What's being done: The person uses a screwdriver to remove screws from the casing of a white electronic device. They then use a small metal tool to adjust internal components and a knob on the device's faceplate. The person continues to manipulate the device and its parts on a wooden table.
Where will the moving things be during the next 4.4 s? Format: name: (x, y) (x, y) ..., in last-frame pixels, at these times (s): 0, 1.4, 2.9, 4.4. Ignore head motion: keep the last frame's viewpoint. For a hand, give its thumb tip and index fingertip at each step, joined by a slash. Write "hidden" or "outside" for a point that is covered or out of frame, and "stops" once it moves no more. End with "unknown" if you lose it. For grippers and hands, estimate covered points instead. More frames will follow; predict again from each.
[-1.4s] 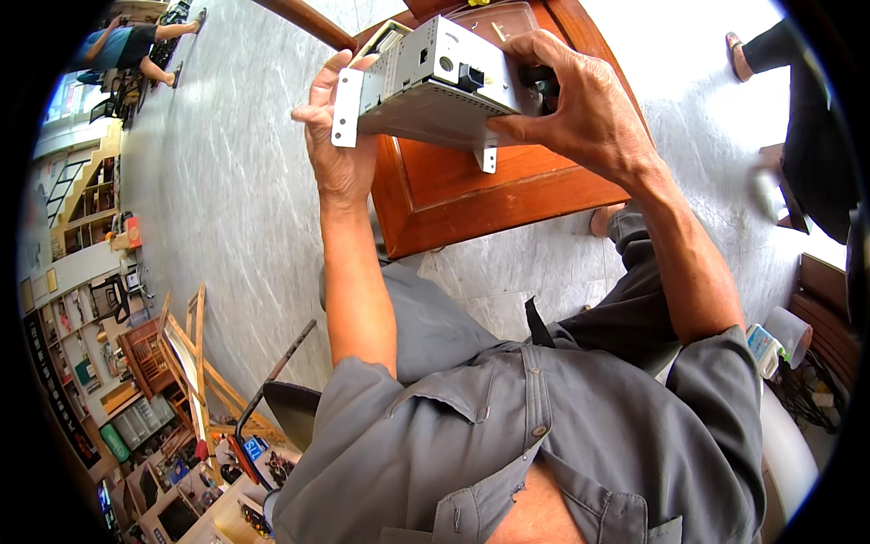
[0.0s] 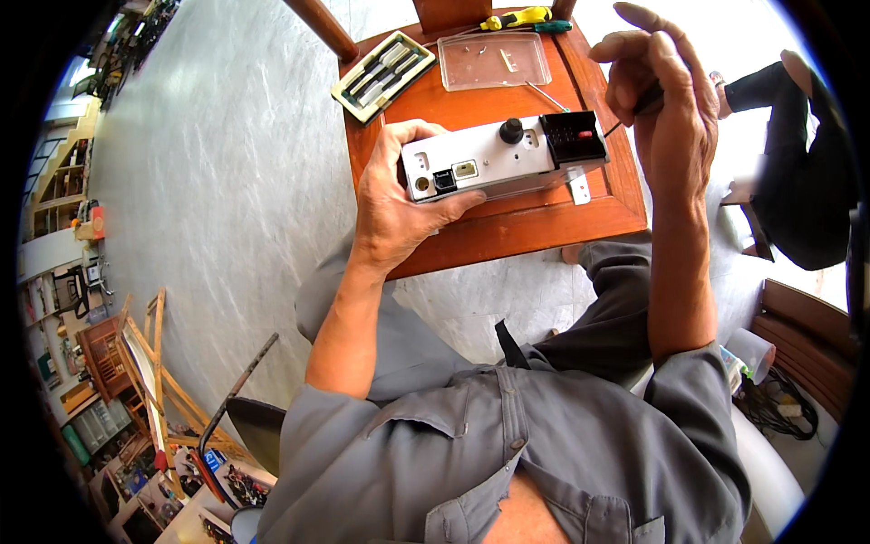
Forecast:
black precision screwdriver: (644, 101) (535, 112) (531, 124) (519, 126)
left hand: (485, 197)/(436, 136) (504, 191)/(481, 125) (503, 192)/(497, 158) (501, 186)/(498, 159)
right hand: (673, 39)/(625, 13) (540, 85)/(500, 20) (527, 111)/(481, 48) (497, 114)/(449, 40)

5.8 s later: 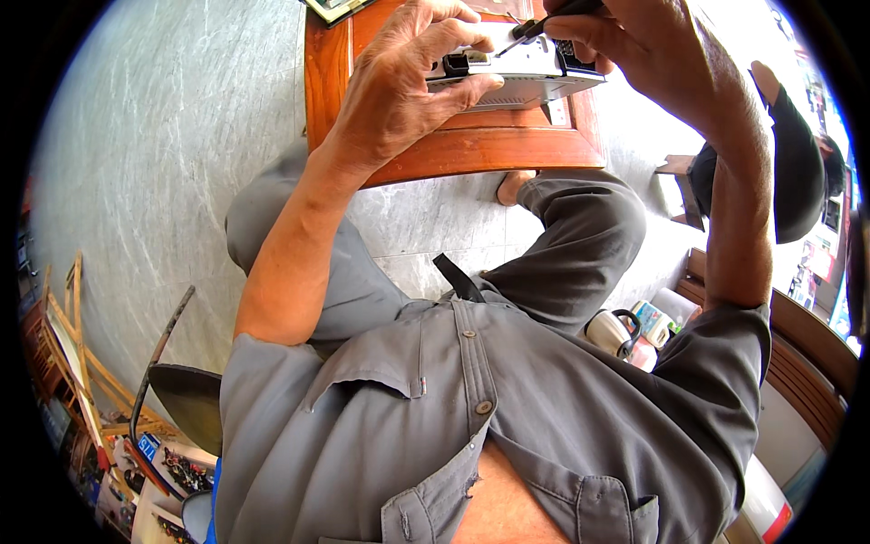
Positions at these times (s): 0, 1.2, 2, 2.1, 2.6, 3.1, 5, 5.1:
black precision screwdriver: (551, 20) (558, 18) (570, 17) (562, 13) (574, 23) (566, 26) (538, 36) (536, 38)
left hand: (491, 81)/(489, 41) (496, 82)/(506, 50) (497, 82)/(511, 56) (488, 81)/(502, 57) (477, 85)/(498, 61) (473, 91)/(487, 67) (503, 55)/(496, 34) (504, 50)/(496, 32)
right hand: (544, 16)/(579, 14) (548, 6)/(604, 17) (551, 7)/(606, 22) (548, 6)/(601, 22) (570, 29)/(582, 24) (567, 30)/(575, 20) (541, 21)/(595, 27) (544, 21)/(603, 29)

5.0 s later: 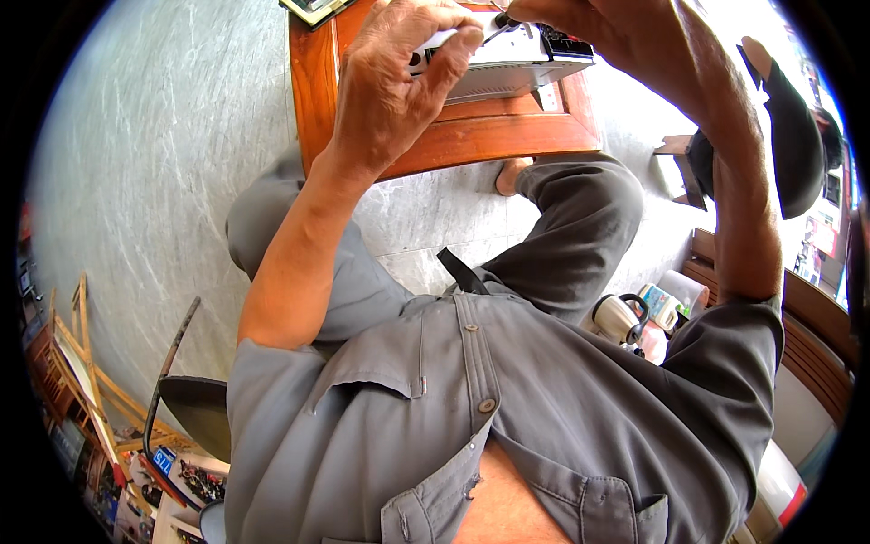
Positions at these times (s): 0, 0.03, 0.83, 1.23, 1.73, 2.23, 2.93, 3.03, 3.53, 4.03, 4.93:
black precision screwdriver: (511, 22) (510, 24) hidden hidden (480, 38) (481, 41) (493, 39) (482, 35) hidden hidden (497, 17)
left hand: (480, 44)/(471, 24) (481, 39)/(470, 22) (528, 21)/(529, 7) (546, 23)/(548, 14) (527, 14)/(530, 4) (535, 13)/(533, 9) (553, 15)/(532, 28) (543, 14)/(531, 26) (548, 21)/(542, 20) (552, 41)/outside (473, 46)/(458, 4)
right hand: (512, 6)/(569, 7) (515, 5)/(577, 8) outside (548, 5)/outside outside outside outside outside outside (581, 3)/outside outside

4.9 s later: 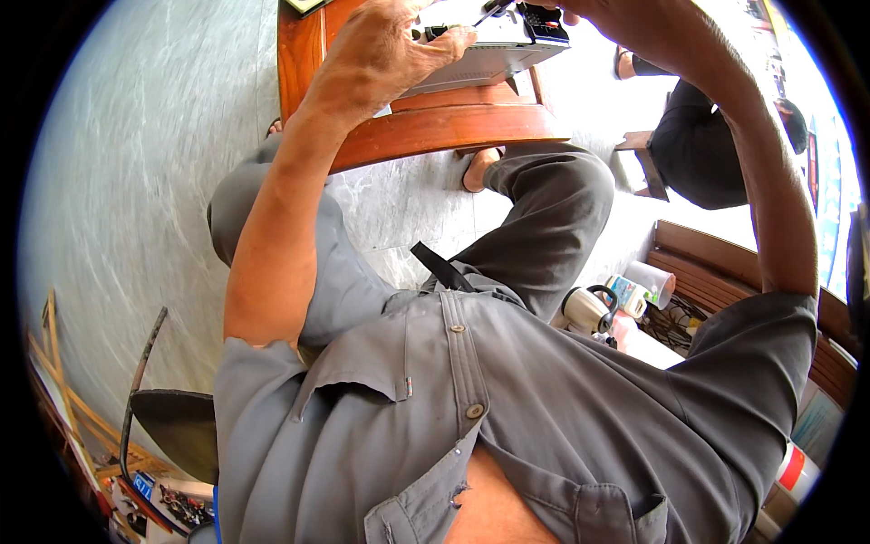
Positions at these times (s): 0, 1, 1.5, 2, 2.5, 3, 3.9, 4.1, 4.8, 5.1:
black precision screwdriver: (498, 7) (495, 0) (507, 9) hidden hidden hidden hidden hidden outside outside
left hand: (467, 34)/outside (463, 35)/outside (482, 38)/outside (514, 14)/(515, 2) (497, 14)/(498, 4) (503, 12)/outside (487, 5)/outside (489, 28)/(485, 8) (455, 34)/(453, 21) (450, 36)/(448, 21)
right hand: outside outside (526, 4)/outside outside outside outside outside outside outside outside

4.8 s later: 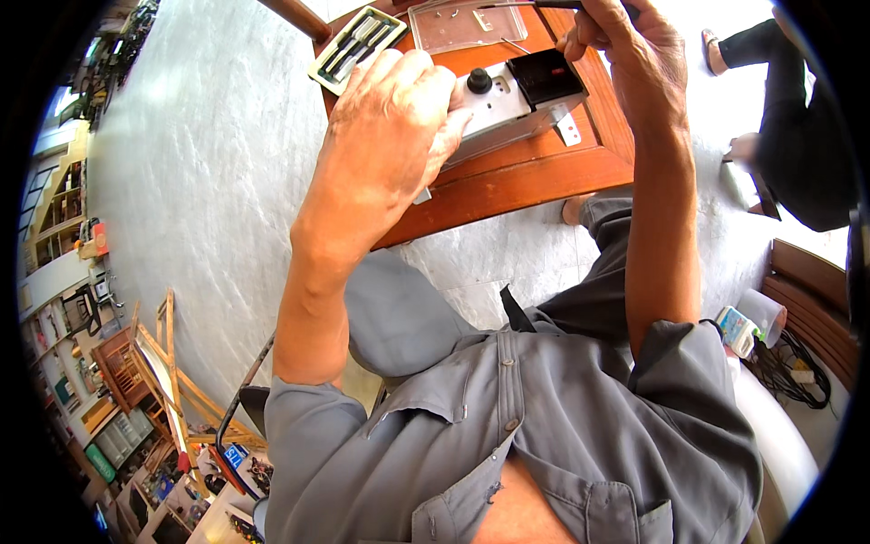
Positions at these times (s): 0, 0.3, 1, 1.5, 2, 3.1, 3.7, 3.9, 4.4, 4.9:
black precision screwdriver: (564, 4) (570, 9) (564, 12) (555, 8) (555, 10) (577, 13) (559, 22) (558, 21) (563, 25) outside
left hand: (453, 112)/(443, 103) (450, 116)/(436, 106) (432, 125)/(437, 102) (443, 126)/(437, 109) (439, 129)/(438, 102) (445, 109)/(429, 98) (450, 97)/(438, 101) (447, 48)/(443, 65) outside/(426, 9) (356, 12)/(374, 6)
right hand: outside outside/(590, 8) outside/(591, 8) outside/(582, 1) outside/(587, 4) (611, 3)/(583, 3) (594, 4)/(568, 7) (595, 4)/(567, 9) (607, 16)/(576, 7) (619, 15)/outside

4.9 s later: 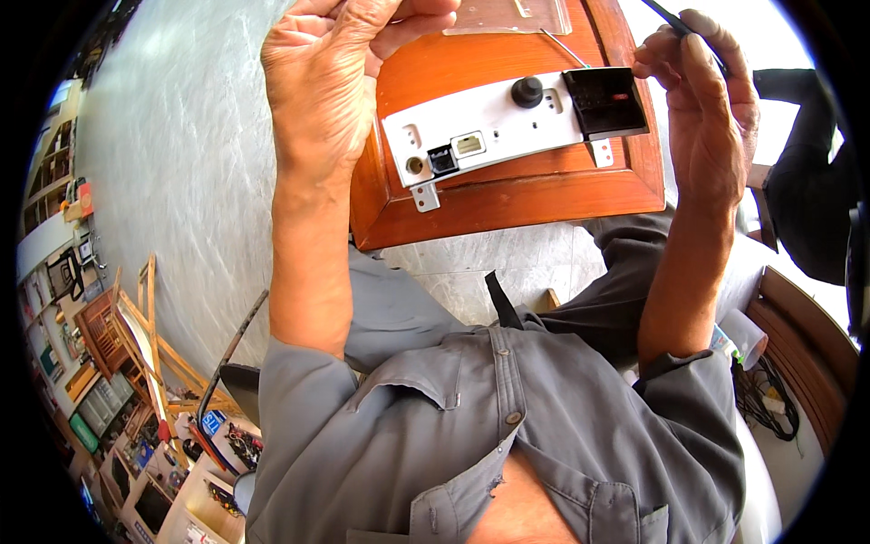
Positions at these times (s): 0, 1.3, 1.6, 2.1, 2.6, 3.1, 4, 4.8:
black precision screwdriver: (674, 22) (618, 21) (618, 35) (596, 30) (591, 25) (579, 26) (659, 21) (670, 85)
tiny metal screw: hidden outside outside (436, 8) (437, 4) outside outside (562, 95)
left hand: outside outside (400, 6)/outside (406, 2)/outside outside outside outside (520, 83)/(512, 57)
right hand: (705, 55)/(678, 18) (686, 70)/(670, 12) (681, 78)/(663, 16) (647, 77)/(635, 6) (639, 70)/(623, 1) (620, 63)/(613, 7) (726, 63)/(701, 9) (693, 87)/(682, 57)

